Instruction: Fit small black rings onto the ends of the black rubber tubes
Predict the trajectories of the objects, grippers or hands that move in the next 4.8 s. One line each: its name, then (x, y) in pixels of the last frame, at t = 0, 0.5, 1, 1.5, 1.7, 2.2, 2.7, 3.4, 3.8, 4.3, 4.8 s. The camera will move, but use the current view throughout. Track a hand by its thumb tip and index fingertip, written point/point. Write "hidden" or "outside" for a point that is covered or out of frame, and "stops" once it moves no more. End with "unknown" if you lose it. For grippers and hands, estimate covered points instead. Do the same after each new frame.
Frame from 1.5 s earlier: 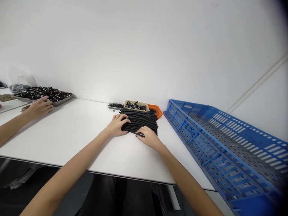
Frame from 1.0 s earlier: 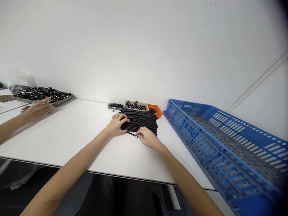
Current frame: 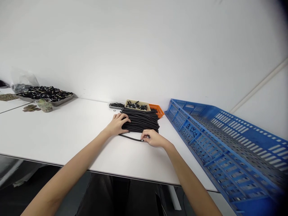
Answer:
single black rubber tube: (131, 139) (131, 142) (127, 146) (127, 150) (126, 150) hidden hidden hidden hidden hidden hidden
left hand: (128, 131)/(130, 122) (128, 130)/(131, 124) (128, 131)/(131, 125) (129, 132)/(130, 125) (129, 126)/(129, 123) (129, 125)/(129, 124) (126, 119)/(128, 119) (120, 113)/(124, 111) (116, 111)/(119, 107) (118, 110)/(120, 109) (120, 111)/(123, 109)
right hand: (144, 139)/(141, 141) (141, 145)/(141, 146) (139, 142)/(139, 142) (140, 144)/(140, 144) (140, 148)/(140, 146) (145, 127)/(145, 127) (151, 123)/(149, 123) (157, 120)/(155, 120) (157, 121)/(155, 117) unknown

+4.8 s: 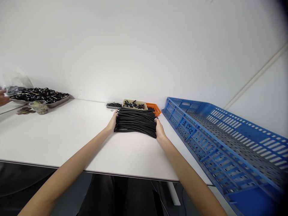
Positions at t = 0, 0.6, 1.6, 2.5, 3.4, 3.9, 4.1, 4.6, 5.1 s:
left hand: (117, 111)/(120, 109) (119, 111)/(124, 109) (118, 109)/(125, 108) (109, 110)/(113, 107) (112, 111)/(116, 110) (121, 117)/(118, 109) (127, 127)/(126, 112) (125, 125)/(128, 114) (125, 124)/(128, 117)
right hand: (156, 117)/(150, 118) (155, 117)/(149, 118) (158, 113)/(153, 113) (162, 118)/(158, 117) (159, 118)/(154, 118) unknown

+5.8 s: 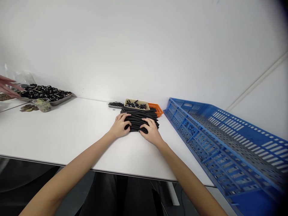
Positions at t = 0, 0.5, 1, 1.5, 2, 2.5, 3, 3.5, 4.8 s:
left hand: (129, 127)/(131, 126) (130, 130)/(131, 126) (131, 131)/(132, 130) (132, 131)/(133, 131) (132, 132)/(134, 132) (131, 130)/(133, 131) stops
right hand: (141, 129)/(141, 129) (144, 129)/(141, 129) (144, 130)/(137, 131) (143, 129)/(137, 130) (144, 130)/(137, 130) (144, 130)/(138, 130) (137, 134)/(140, 131) (155, 135)/(156, 134) (152, 134)/(153, 136)

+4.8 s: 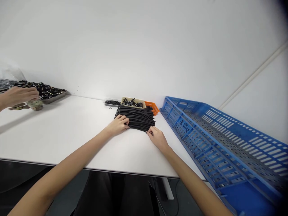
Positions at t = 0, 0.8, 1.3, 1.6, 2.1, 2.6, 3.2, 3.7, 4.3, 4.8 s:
left hand: (129, 127)/(129, 128) (117, 115)/(118, 112) (113, 113)/(115, 112) (112, 111)/(111, 116) (109, 109)/(108, 102) (116, 110)/(123, 112) (118, 111)/(123, 108) (112, 108)/(116, 107) (120, 125)/(121, 119) (120, 124)/(121, 120)
right hand: (148, 132)/(150, 134) (158, 118)/(158, 121) (166, 118)/(165, 120) (165, 119)/(163, 120) (165, 116)/(163, 113) (159, 115)/(153, 114) (156, 114)/(149, 115) (158, 114)/(153, 113) (148, 125)/(148, 125) (149, 124)/(148, 124)

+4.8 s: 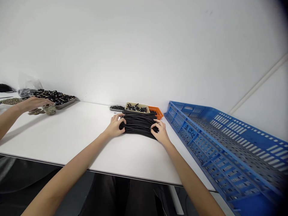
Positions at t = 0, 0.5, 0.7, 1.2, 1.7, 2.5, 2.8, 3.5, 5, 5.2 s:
left hand: (123, 128)/(125, 124) (124, 130)/(126, 127) (125, 131)/(127, 128) (125, 129)/(127, 127) (123, 124)/(125, 125) (126, 124)/(129, 124) (126, 123)/(127, 122) (123, 123)/(125, 123) (129, 131)/(129, 131) (129, 126)/(128, 126)
right hand: (152, 129)/(152, 129) (151, 130)/(151, 130) (149, 131)/(149, 131) (146, 133)/(146, 135) (145, 135)/(145, 135) (148, 129)/(147, 128) (150, 127)/(149, 126) (153, 127)/(152, 127) (151, 126)/(150, 127) (147, 129)/(146, 128)

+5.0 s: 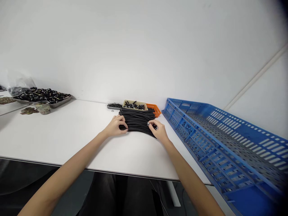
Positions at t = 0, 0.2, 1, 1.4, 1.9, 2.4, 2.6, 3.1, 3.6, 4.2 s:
left hand: (127, 129)/(127, 129) (126, 124)/(126, 124) (120, 118)/(122, 117) (121, 120)/(123, 119) (121, 121)/(123, 120) (120, 118)/(122, 117) (119, 117)/(121, 115) (111, 113)/(113, 112) (111, 112)/(115, 112) (114, 111)/(119, 113)
right hand: (149, 124)/(148, 124) (146, 127)/(144, 125) (152, 123)/(151, 122) (153, 124)/(151, 123) (154, 123)/(152, 123) (159, 120)/(158, 119) (163, 119)/(162, 118) unknown

